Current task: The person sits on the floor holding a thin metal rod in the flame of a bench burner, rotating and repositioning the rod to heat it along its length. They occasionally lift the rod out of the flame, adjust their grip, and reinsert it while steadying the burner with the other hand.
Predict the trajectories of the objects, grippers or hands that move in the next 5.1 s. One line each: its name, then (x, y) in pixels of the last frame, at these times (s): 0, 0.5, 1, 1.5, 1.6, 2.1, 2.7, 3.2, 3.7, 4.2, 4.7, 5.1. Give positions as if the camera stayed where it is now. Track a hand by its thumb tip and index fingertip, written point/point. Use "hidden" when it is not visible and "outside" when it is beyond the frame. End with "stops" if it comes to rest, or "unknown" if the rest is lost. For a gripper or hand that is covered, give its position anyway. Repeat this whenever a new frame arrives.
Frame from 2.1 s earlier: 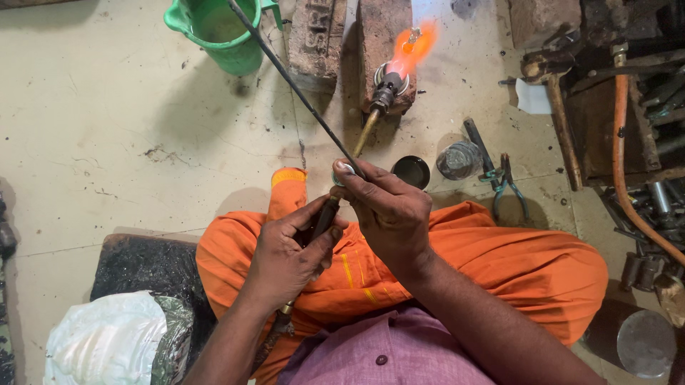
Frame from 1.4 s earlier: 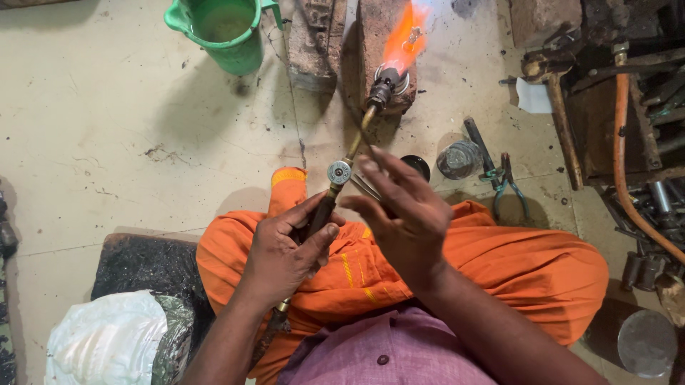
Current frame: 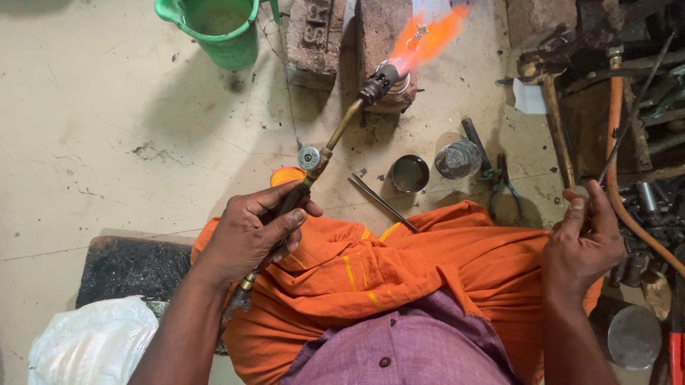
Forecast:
brass gas torch: (315, 161) (314, 158) (315, 156) (317, 159) (316, 158) (310, 149) (315, 154) (342, 164) (377, 171) (386, 172) stops
thin metal rod: (625, 128) (610, 127) (581, 133) (577, 136) (576, 131) (572, 125) (572, 130) (559, 100) (550, 68) (545, 80) (536, 84) (530, 84)
left hand: (303, 211)/(315, 195) (303, 208)/(313, 199) (304, 206)/(314, 193) (305, 208)/(315, 191) (300, 207)/(311, 189) (292, 202)/(305, 187) (302, 205)/(312, 195) (331, 223)/(326, 188) (376, 232)/(363, 196) (387, 233)/(370, 197) (382, 238)/(367, 199) (381, 238)/(364, 200)
right hand: (579, 201)/(589, 182) (582, 199)/(602, 180) (570, 200)/(574, 188) (569, 201)/(573, 189) (569, 202)/(573, 189) (570, 202)/(576, 188) (570, 204)/(574, 191) (590, 163)/(596, 157) (603, 102)/(595, 95) (590, 108)/(583, 103) (579, 107)/(568, 104) (573, 104)/(563, 101)

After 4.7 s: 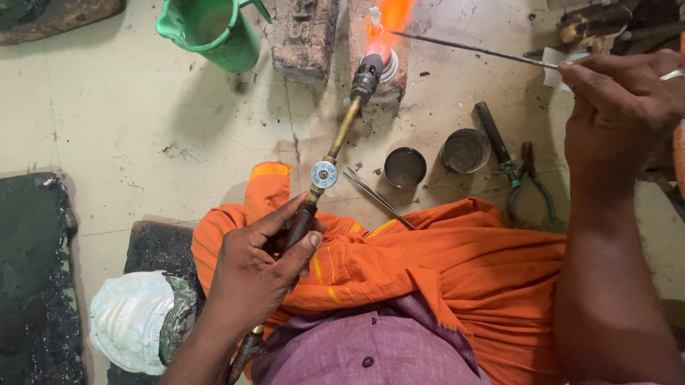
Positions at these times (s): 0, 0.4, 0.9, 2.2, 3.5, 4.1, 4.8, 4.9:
brass gas torch: (323, 175) (322, 176) (323, 178) (321, 177) (309, 183) (308, 185) (313, 186) (314, 187)
left hand: (314, 240)/(311, 199) (312, 240)/(307, 200) (312, 241)/(308, 202) (310, 240)/(305, 200) (302, 247)/(298, 207) stops
right hand: (584, 85)/(569, 81) (575, 82)/(560, 78) (573, 79)/(560, 76) (571, 77)/(555, 76) (575, 90)/(564, 85) (563, 92)/(552, 91) stops

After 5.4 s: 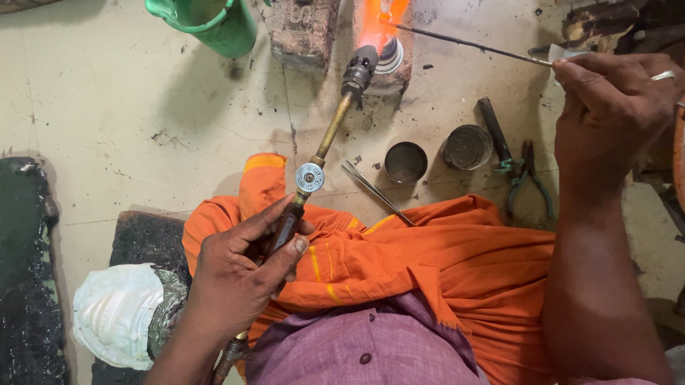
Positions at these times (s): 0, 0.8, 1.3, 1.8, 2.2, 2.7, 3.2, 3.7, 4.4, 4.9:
brass gas torch: (309, 179) (317, 179) (313, 173) (314, 174) (315, 176) (318, 175) (319, 175) (308, 181) (286, 163) (284, 157)
thin metal rod: (527, 59) (535, 56) (544, 55) (543, 61) (529, 63) (546, 59) (546, 59) (567, 67) (513, 122) (478, 116)
left hand: (299, 244)/(294, 202) (304, 244)/(301, 199) (302, 241)/(299, 199) (303, 242)/(300, 200) (303, 242)/(300, 199) (305, 243)/(302, 200) (307, 243)/(303, 199) (294, 245)/(293, 200) (266, 220)/(275, 181) (261, 211)/(277, 187)
right hand: (574, 85)/(562, 85) (583, 79)/(576, 75) (597, 86)/(587, 80) (595, 91)/(585, 82) (572, 86)/(563, 77) (601, 86)/(588, 80) (598, 85)/(588, 80) (622, 119)/(625, 110) (564, 176)/(559, 173) (519, 160)/(514, 158)

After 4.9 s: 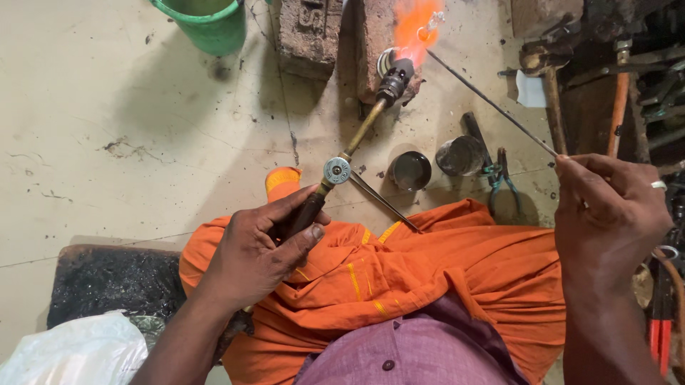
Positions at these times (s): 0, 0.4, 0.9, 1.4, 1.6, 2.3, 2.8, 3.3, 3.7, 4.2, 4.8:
brass gas torch: (337, 171) (336, 168) (333, 164) (330, 165) (330, 165) (336, 164) (337, 162) (348, 178) (376, 192) (395, 204) (416, 202)
thin metal rod: (527, 132) (526, 122) (522, 120) (518, 115) (520, 116) (528, 119) (539, 123) (503, 187) (433, 200) (406, 215) (409, 217)
left hand: (318, 231)/(326, 203) (314, 228)/(322, 195) (304, 223)/(313, 185) (303, 224)/(311, 185) (304, 223)/(310, 184) (312, 224)/(318, 186) (314, 222)/(318, 182) (331, 241)/(330, 199) (369, 248)/(356, 208) (392, 256)/(379, 220) (417, 261)/(397, 222)
right hand: (568, 169)/(565, 167) (567, 167)/(563, 161) (563, 161)/(561, 160) (559, 153)/(557, 154) (558, 156)/(557, 154) (567, 160)/(564, 156) (583, 174)/(575, 163) (531, 223)/(532, 212) (469, 246)/(464, 225) (433, 239)/(426, 227) (435, 250)/(429, 229)

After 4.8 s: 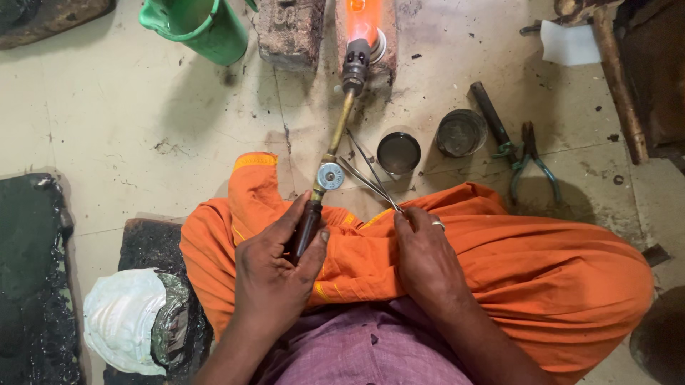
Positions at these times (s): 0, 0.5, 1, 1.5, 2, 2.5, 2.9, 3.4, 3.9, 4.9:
brass gas torch: (326, 175) (334, 173) (338, 176) (337, 178) (340, 178) (339, 179) (318, 190) (303, 184) (270, 167) (251, 154)
left hand: (324, 235)/(308, 196) (330, 235)/(312, 194) (333, 240)/(313, 195) (331, 245)/(309, 199) (332, 246)/(312, 198) (330, 246)/(312, 200) (309, 251)/(294, 205) (297, 237)/(284, 196) (265, 220)/(266, 183) (237, 204)/(254, 196)
right hand: (401, 236)/(400, 214) (400, 237)/(401, 211) (394, 240)/(402, 213) (434, 213)/(445, 187) (431, 215)/(442, 192) (434, 214)/(443, 192) (438, 210)/(447, 192) (448, 201)/(454, 185) (453, 198)/(458, 183) (454, 200)/(457, 182)

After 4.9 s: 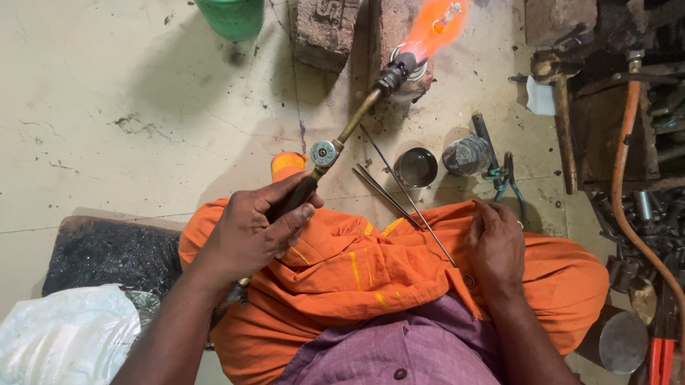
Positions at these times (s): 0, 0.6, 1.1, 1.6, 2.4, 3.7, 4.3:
brass gas torch: (326, 156) (329, 157) (336, 160) (341, 174) (417, 197) (518, 188) (518, 192)
left hand: (310, 210)/(319, 201) (314, 211)/(322, 200) (320, 217)/(328, 201) (320, 228)/(323, 203) (399, 264)/(389, 213) (493, 248)/(521, 206) (493, 260)/(520, 214)
right hand: (477, 215)/(478, 199) (477, 214)/(479, 200) (478, 214)/(480, 201) (479, 212)/(482, 200) (486, 213)/(488, 201) (496, 228)/(497, 210) (496, 228)/(498, 210)

